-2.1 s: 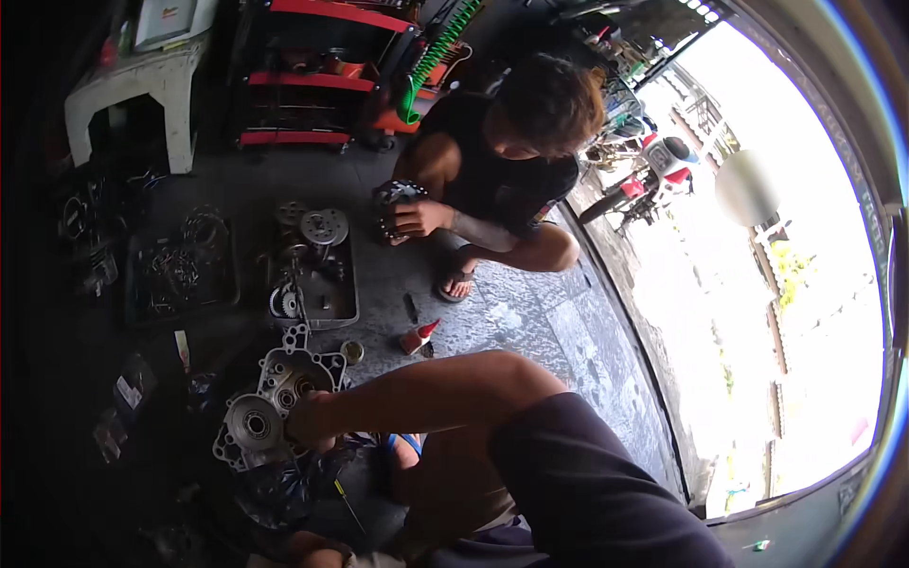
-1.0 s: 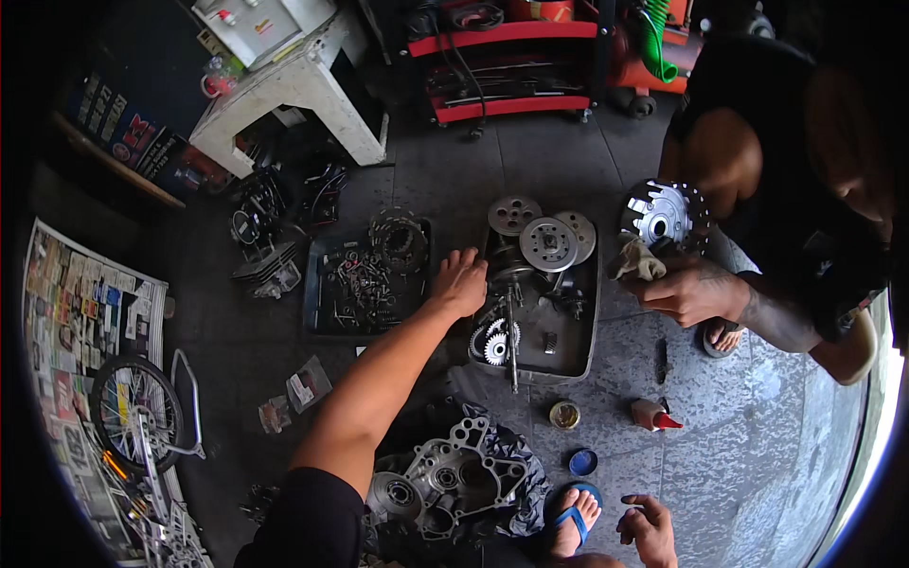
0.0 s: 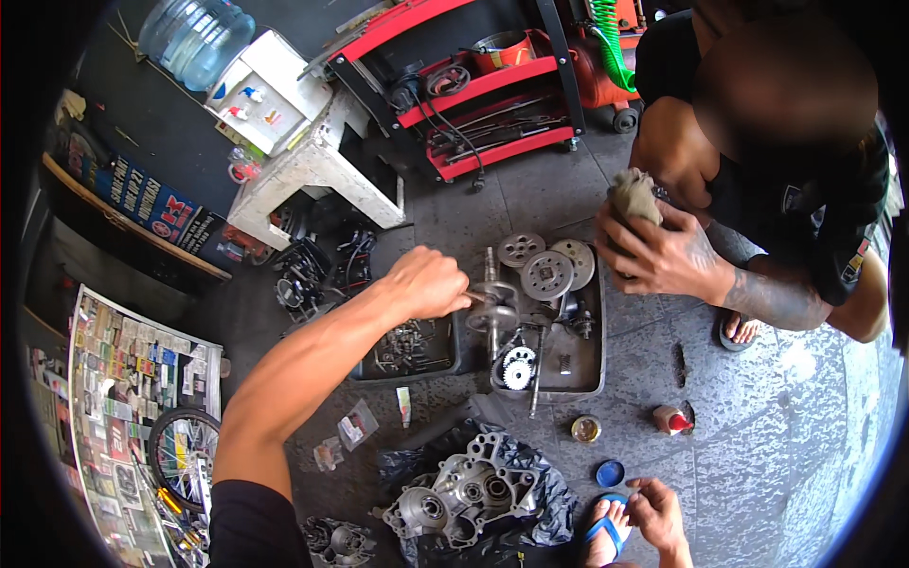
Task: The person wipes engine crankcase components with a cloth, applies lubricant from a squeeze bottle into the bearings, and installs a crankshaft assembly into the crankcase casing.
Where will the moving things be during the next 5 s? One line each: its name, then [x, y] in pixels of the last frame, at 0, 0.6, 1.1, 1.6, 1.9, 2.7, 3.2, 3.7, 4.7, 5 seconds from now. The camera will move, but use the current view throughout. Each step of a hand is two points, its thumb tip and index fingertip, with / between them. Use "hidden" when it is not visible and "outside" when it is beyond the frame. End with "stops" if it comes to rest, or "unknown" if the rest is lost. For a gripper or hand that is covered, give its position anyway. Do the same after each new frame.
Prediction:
steel crankshaft with connecting rod: [491, 304] [434, 557] outside outside outside outside outside [388, 553] [403, 524] [416, 518]
left hand: [465, 306]/[444, 293] [357, 541]/[338, 539] outside outside outside outside outside [391, 562]/outside [439, 549]/[452, 552] [450, 541]/[465, 547]
right hand: [635, 496]/[631, 486] [497, 542]/[464, 521] outside outside/[460, 547] outside/[466, 549] [469, 534]/[448, 537] outside [327, 509]/[340, 513] [360, 528]/[366, 502] [379, 525]/[385, 496]

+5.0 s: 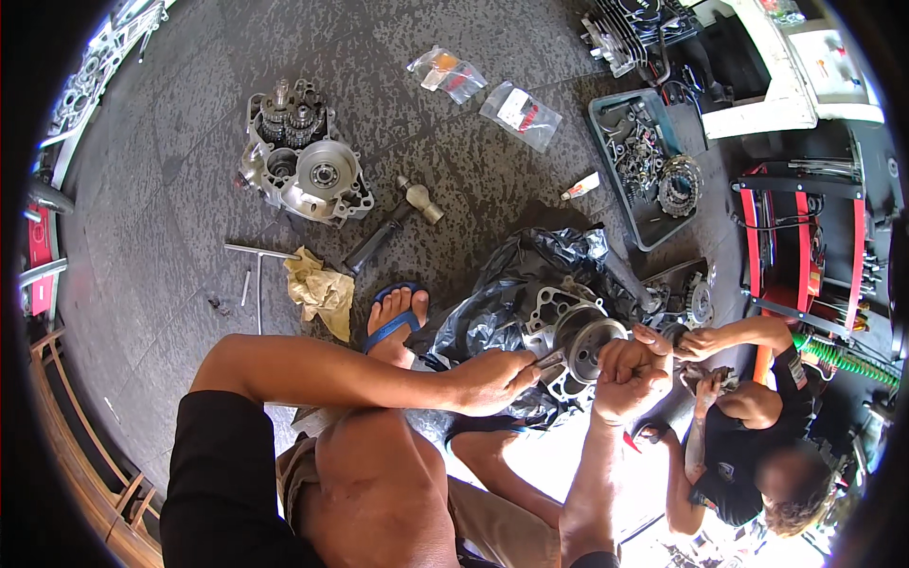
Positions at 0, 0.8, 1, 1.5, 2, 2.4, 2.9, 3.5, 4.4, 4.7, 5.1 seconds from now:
steel crankshaft with connecting rod: [591, 345] [591, 342] [591, 342] [586, 340] [591, 340] [568, 344] [559, 338] [565, 341] [570, 331] [576, 335] [567, 341]
left hand: [540, 371]/[526, 379] [543, 368]/[526, 381] [541, 369]/[524, 381] [538, 370]/[518, 386] [582, 271]/[576, 263] [583, 283]/[561, 283] [556, 270]/[532, 284] [556, 290]/[545, 292] [553, 295]/[539, 300] [560, 279]/[548, 285] [550, 278]/[543, 289]
right hand: [667, 383]/[640, 326] [666, 362]/[634, 314] [661, 358]/[630, 314] [647, 360]/[618, 326] [638, 365]/[623, 358] [614, 349]/[588, 345] [596, 341]/[577, 344] [584, 356]/[573, 351] [577, 358]/[562, 360] [587, 338]/[574, 344] [591, 340]/[573, 344]

